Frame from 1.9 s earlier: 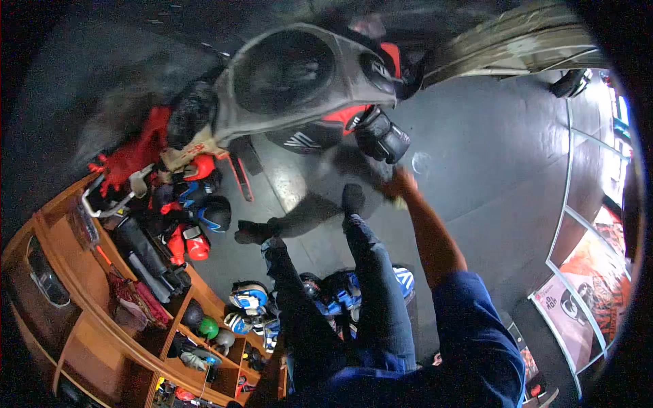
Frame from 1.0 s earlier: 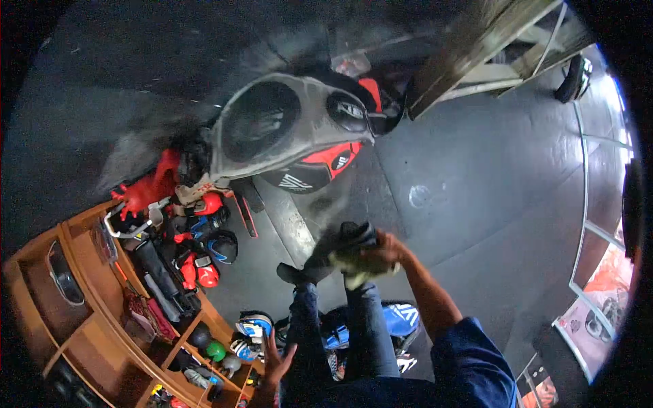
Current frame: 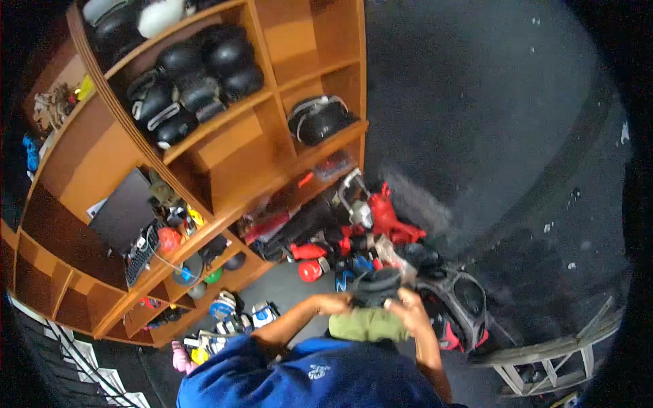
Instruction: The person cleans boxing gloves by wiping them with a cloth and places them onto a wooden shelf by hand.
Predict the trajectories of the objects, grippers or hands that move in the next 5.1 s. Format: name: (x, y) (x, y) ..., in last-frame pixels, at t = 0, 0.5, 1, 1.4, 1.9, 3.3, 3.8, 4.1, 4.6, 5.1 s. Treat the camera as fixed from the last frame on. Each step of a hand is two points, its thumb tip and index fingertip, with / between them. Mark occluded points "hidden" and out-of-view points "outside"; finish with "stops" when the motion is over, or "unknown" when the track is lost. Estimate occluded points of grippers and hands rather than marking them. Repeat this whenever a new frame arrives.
black boxing glove with gray palm: (373, 289) (372, 244) (396, 207) (390, 210) (364, 200) (350, 168) (327, 169) (340, 176) (353, 194) (355, 205)
green cloth: (367, 325) (391, 281) (437, 232) (448, 189) (410, 192) (381, 141) (354, 139) (374, 168) (401, 222) (392, 226)
left hand: (356, 321)/(363, 311) (349, 278)/(357, 262) (386, 212)/(383, 208) (395, 208)/(373, 200) (338, 183)/(339, 199) (350, 178)/(331, 152) (339, 169)/(323, 154) (337, 180)/(325, 159) (335, 174)/(328, 172) (330, 193)/(335, 182)
right hand: (387, 304)/(388, 302) (410, 239)/(394, 226) (439, 192)/(420, 183) (456, 136)/(440, 142) (407, 200)/(400, 199) (383, 152)/(376, 151) (357, 172)/(353, 165) (359, 155)/(360, 156) (385, 172)/(351, 189) (389, 206)/(356, 196)

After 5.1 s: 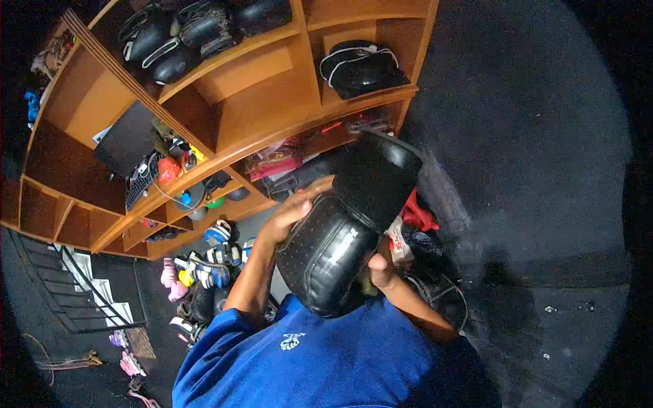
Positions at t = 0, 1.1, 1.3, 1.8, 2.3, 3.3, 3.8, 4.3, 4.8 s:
black boxing glove with gray palm: (345, 224) (343, 254) (355, 256) (352, 276) (347, 282) (290, 242) (266, 250) (291, 236) (275, 263)
green cloth: (367, 286) (379, 180) (372, 194) (359, 295) (353, 302) (425, 246) (296, 259) (320, 284) (354, 295)
left hand: (311, 207)/(332, 183) (329, 215)/(358, 210) (336, 216)/(360, 214) (370, 242)/(375, 249) (366, 242)/(368, 261) (288, 219)/(310, 223) (265, 236)/(286, 237) (275, 219)/(296, 230) (255, 230)/(276, 230)
right hand: (371, 267)/(347, 219) (414, 196)/(398, 176) (409, 227)/(400, 223) (373, 267)/(364, 258) (352, 252)/(346, 237) (416, 285)/(441, 262) (298, 292)/(294, 283) (279, 312)/(273, 297) (384, 294)/(393, 299)

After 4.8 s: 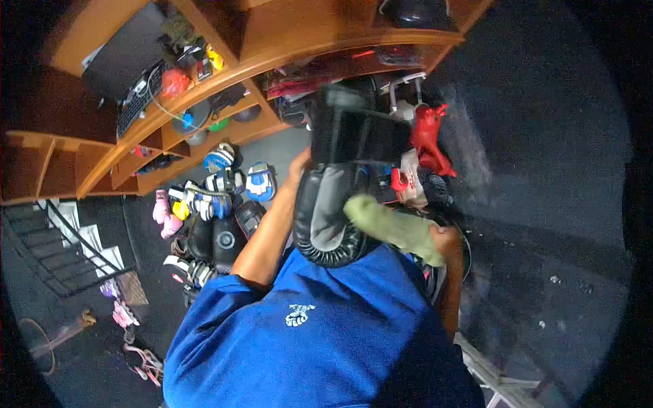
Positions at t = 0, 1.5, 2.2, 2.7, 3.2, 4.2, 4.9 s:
black boxing glove with gray palm: (335, 184) (469, 79) outside outside hidden hidden hidden
green cloth: (396, 228) (482, 118) (490, 67) (518, 51) hidden hidden hidden
left hand: (314, 140)/(338, 144) (467, 63)/(475, 45) outside (535, 7)/outside unknown
right hand: (429, 230)/(435, 237) (469, 87)/(457, 70) (508, 51)/(512, 38) (534, 38)/(537, 24) unknown

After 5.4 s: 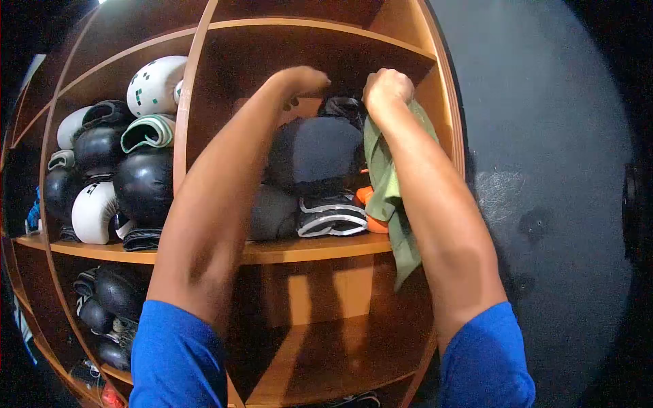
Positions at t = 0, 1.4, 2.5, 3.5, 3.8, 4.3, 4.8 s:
black boxing glove with gray palm: (342, 107) (343, 109) hidden hidden (368, 119) (374, 105) (354, 102)
green cloth: (393, 189) (420, 196) (420, 210) (412, 243) (406, 247) (412, 245) (412, 249)
left hand: (331, 79)/(316, 90) (346, 100)/(342, 109) (374, 97)/(368, 103) (373, 80)/(370, 94) (390, 89)/(381, 86) (369, 69)/(370, 78) (330, 84)/(339, 94)
right hand: (377, 87)/(379, 86) (385, 98)/(391, 77) (404, 87)/(407, 90) (368, 142)/(409, 129) (372, 145)/(393, 125) (387, 140)/(407, 115) (390, 141)/(408, 116)

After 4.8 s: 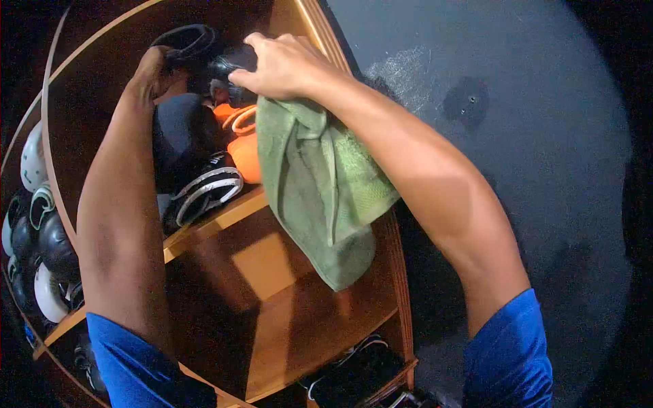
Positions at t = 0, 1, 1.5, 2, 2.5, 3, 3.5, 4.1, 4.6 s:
black boxing glove with gray palm: (194, 56) (236, 58) (243, 56) (231, 67) stops
green cloth: (321, 184) (327, 189) (324, 193) (342, 219) outside hidden hidden hidden hidden
left hand: (177, 51)/(191, 56) (235, 14)/(224, 39) (245, 27)/(233, 55) outside outside outside outside unknown
right hand: (238, 75)/(259, 39) (232, 88)/(255, 40) (229, 89)/(257, 42) (255, 77)/(288, 31) outside outside unknown

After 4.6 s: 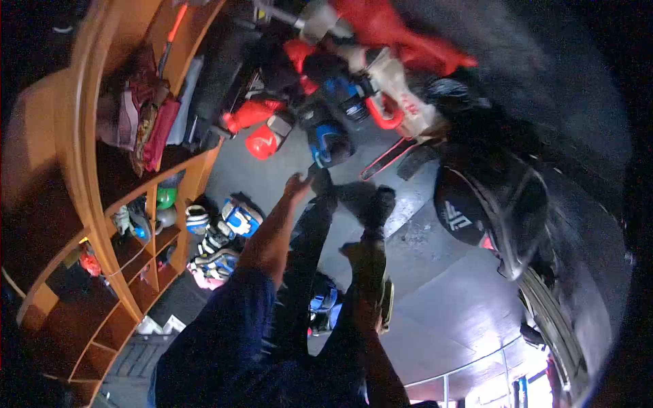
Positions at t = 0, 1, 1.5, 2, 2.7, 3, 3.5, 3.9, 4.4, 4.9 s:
green cloth: (369, 275) (389, 275) (372, 389) hidden (143, 407) outside outside outside outside outside
black and blue boxing glove: (326, 136) (348, 198) (323, 201) (100, 266) (40, 207) (101, 284) (86, 264) (168, 229) (115, 289) (190, 329)
left hand: (316, 178)/(303, 175) (349, 226)/(337, 209) (322, 345)/(298, 297) outside/(133, 381) unknown
right hand: (357, 304)/(365, 292) (376, 280)/(386, 270) (330, 384)/(349, 382) unknown

